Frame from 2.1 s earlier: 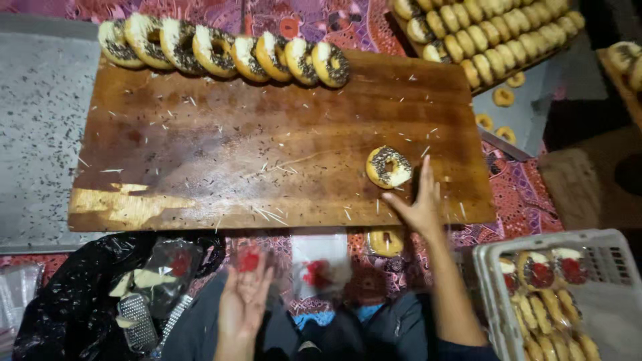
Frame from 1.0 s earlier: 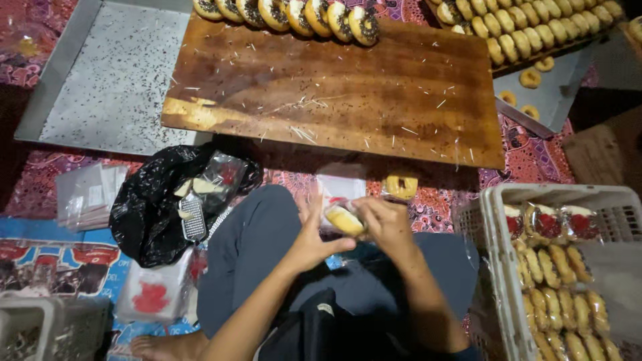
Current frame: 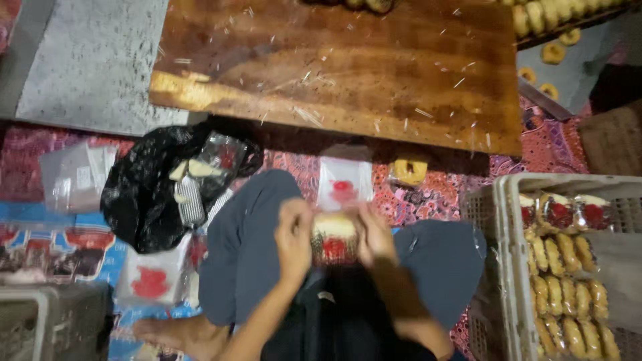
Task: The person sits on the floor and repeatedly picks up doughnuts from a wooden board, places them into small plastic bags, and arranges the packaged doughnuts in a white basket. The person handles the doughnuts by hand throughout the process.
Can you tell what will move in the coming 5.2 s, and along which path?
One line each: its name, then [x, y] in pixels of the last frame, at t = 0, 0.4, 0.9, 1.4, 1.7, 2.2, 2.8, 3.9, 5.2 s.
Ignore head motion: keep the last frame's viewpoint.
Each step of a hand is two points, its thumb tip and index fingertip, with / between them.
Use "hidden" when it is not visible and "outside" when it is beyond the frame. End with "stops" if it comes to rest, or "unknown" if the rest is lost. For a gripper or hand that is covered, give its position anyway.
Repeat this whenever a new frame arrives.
sprinkled doughnut: [334, 239] [300, 201] [402, 165] [437, 256] [570, 251] [587, 242] [608, 264] stops
sprinkled doughnut: [377, 4] [377, 4] [377, 4] [377, 4] [377, 4] [377, 4] [377, 4] outside [353, 173]
wrapped doughnut: [408, 169] [408, 169] [421, 217] [438, 281] [547, 242] [536, 246] [566, 260] stops
wrapped doughnut: hidden hidden hidden [447, 289] [534, 237] [536, 256] stops
clear plastic bag with red logo: [334, 242] [299, 205] [398, 170] [422, 268] [557, 262] [574, 251] [605, 267] stops
clear plastic bag with red logo: [344, 180] [344, 180] [344, 180] [344, 180] [344, 180] [344, 180] [344, 180] [264, 154] [345, 162]
left hand: [309, 213]/[313, 209] [275, 219]/[277, 220] [383, 165]/[368, 158] [431, 227]/[445, 252] [453, 234]/[473, 265] [385, 229]/[389, 233] [333, 187]/[326, 171] [241, 150]/[259, 147] [349, 164]/[357, 159]
right hand: [359, 208]/[346, 205] [321, 207]/[319, 210] [414, 169]/[410, 167] [474, 289]/[484, 236] [573, 266]/[578, 235] [576, 250]/[581, 241] [508, 198]/[529, 184] outside [361, 189]/[425, 141]

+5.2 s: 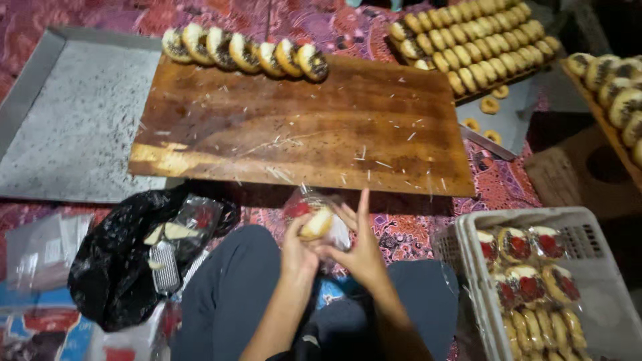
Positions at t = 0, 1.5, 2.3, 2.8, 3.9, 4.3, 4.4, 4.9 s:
sprinkled doughnut: [316, 223] [258, 262] [375, 208] stops
sprinkled doughnut: [312, 63] [312, 63] [312, 63] [312, 63] [333, 214] [336, 231] [332, 221] [340, 282]
clear plastic bag with red logo: [306, 213] [258, 264] [372, 206] stops
clear plastic bag with red logo: [338, 236] [338, 236] [319, 236] [230, 229] [283, 197] [312, 209] [322, 211] [338, 273]
left hand: [311, 214]/[319, 208] [242, 281]/[237, 277] [305, 247]/[298, 209] [215, 221]/[234, 217] [261, 199]/[284, 194] [324, 218]/[315, 212] [328, 216]/[326, 210] [318, 250]/[328, 245]
right hand: [322, 240]/[373, 188] [290, 260]/[287, 263] [302, 224]/[300, 213] [321, 116]/[326, 107] [333, 227]/[390, 171] [333, 249]/[384, 195] [336, 252]/[385, 196] [350, 249]/[347, 239]

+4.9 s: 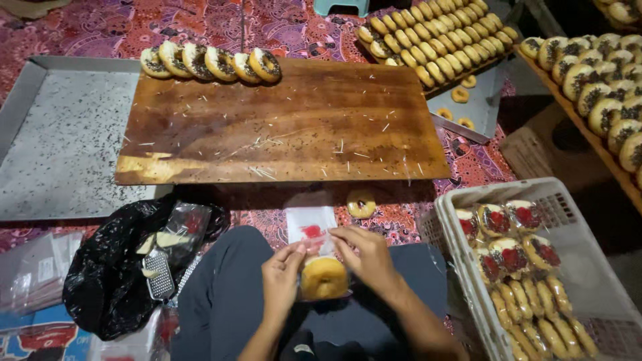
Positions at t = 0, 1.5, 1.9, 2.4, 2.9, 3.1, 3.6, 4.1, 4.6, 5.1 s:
sprinkled doughnut: [324, 278] [350, 206] [368, 205] stops
sprinkled doughnut: [265, 65] [265, 65] [265, 65] [265, 65] [292, 113] [296, 129] [296, 209] [312, 214] [336, 260] [339, 310]
clear plastic bag with red logo: [324, 272] [350, 207] [369, 205] stops
clear plastic bag with red logo: [310, 223] [310, 223] [314, 227] [233, 212] [181, 230] [178, 228] [246, 195] [302, 209] [332, 257] [337, 305]
left hand: [302, 249]/[312, 244] [306, 264]/[293, 240] [301, 246]/[290, 208] [212, 223]/[227, 216] [167, 248]/[194, 240] [167, 246]/[196, 234] [226, 211]/[243, 200] [303, 216]/[314, 212] [334, 256]/[327, 227] [328, 286]/[331, 279]
right hand: [331, 245]/[328, 235] [361, 211]/[363, 206] [298, 224]/[297, 216] [267, 179]/[265, 170] [287, 123]/[314, 86] [298, 151]/[328, 114] [296, 227]/[345, 159] [315, 242]/[364, 189] [355, 223]/[350, 225] [373, 243]/[377, 234]

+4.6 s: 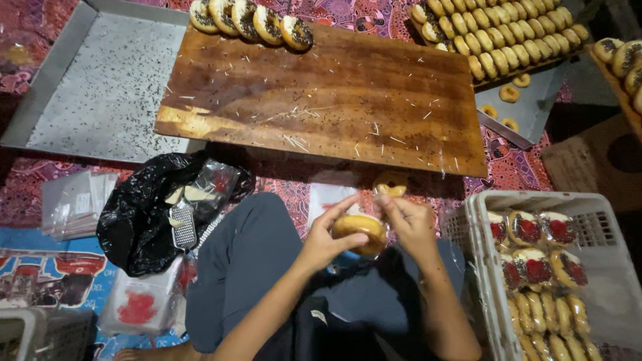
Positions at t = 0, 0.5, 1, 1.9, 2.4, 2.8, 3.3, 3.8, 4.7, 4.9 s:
sprinkled doughnut: hidden hidden hidden hidden hidden hidden hidden [494, 308] [508, 303] [508, 303]
sprinkled doughnut: [390, 185] [390, 185] [390, 185] [390, 185] hidden hidden hidden [544, 323] [532, 306] [532, 306]
sprinkled doughnut: [358, 234] [357, 279] [323, 279] [300, 229] [376, 191] [429, 286] [496, 300] [549, 300] [568, 305] [568, 305]
clear plastic bag with red logo: hidden hidden hidden hidden hidden hidden hidden [495, 310] [509, 306] [509, 306]
clear plastic bag with red logo: [390, 186] [390, 186] [390, 186] [390, 186] hidden hidden hidden [543, 324] [534, 308] [534, 308]
clear plastic bag with red logo: [359, 229] [361, 273] [322, 282] [300, 229] [377, 189] [431, 285] [496, 302] [548, 302] [570, 308] [570, 308]
left hand: [357, 229]/[354, 201] [350, 256]/[353, 250] [293, 235]/[322, 227] [289, 232]/[288, 230] [375, 183]/[373, 185] [412, 256]/[430, 277] [447, 270]/[447, 263] [505, 296]/[503, 252] [332, 198]/[308, 186] [323, 205]/[308, 193]
right hand: [383, 200]/[376, 203] [396, 222]/[402, 215] [334, 263]/[327, 249] [327, 220]/[324, 217] [388, 194]/[386, 192] [464, 299]/[449, 271] [499, 303]/[499, 292] [558, 293]/[549, 284] [397, 210]/[393, 203] [346, 193]/[347, 191]

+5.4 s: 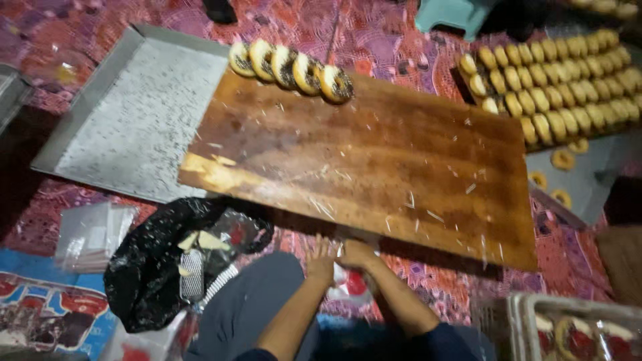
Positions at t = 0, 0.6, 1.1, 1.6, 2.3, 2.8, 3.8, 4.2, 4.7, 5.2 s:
sprinkled doughnut: [336, 84] [317, 55] [370, 150] [374, 198] [383, 272] [370, 292] outside [280, 293] [403, 251] [407, 257]
clear plastic bag with red logo: [350, 276] [200, 221] [226, 216] [308, 207] [363, 263] [368, 297] outside [279, 297] [403, 252] [407, 258]
left hand: [332, 286]/[335, 243] [190, 238]/[200, 225] [213, 243]/[233, 236] [296, 210]/[312, 200] [357, 253]/[368, 248] [358, 273]/[342, 253] outside/[355, 345] [264, 313]/[257, 311] [349, 271]/[338, 240] [352, 259]/[346, 224]
right hand: [333, 256]/[342, 253] [308, 75]/[350, 52] [370, 179]/[411, 141] [352, 209]/[401, 170] [368, 295]/[460, 261] [387, 302]/[386, 289] outside/[339, 345] [314, 298]/[312, 297] [402, 247]/[407, 241] [367, 249]/[370, 235]

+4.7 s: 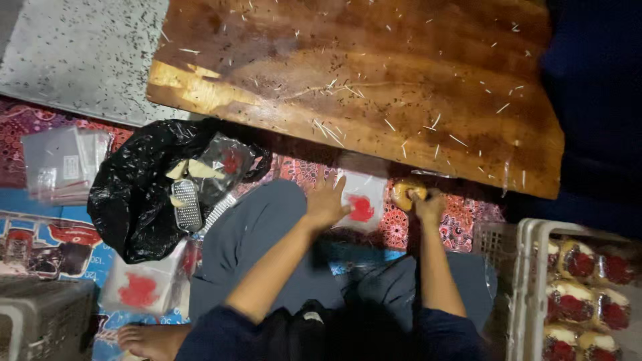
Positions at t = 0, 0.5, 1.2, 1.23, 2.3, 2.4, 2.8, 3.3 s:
sprinkled doughnut: outside outside outside outside [324, 223] [322, 215] [348, 253] [352, 320]
clear plastic bag with red logo: [360, 201] [366, 204] [179, 188] [179, 188] [288, 192] [306, 203] [348, 248] [352, 320]
left hand: [352, 212]/[342, 180] [357, 200]/[351, 164] [156, 194]/[179, 183] [156, 196]/[179, 184] [295, 213]/[296, 199] [309, 214]/[312, 201] [329, 239]/[318, 218] [345, 327]/[360, 315]
right hand: [409, 189]/[415, 183] [371, 190]/[375, 175] outside [315, 2]/outside [324, 263]/[398, 196] [324, 265]/[396, 194] [366, 242]/[361, 238] [392, 311]/[385, 289]

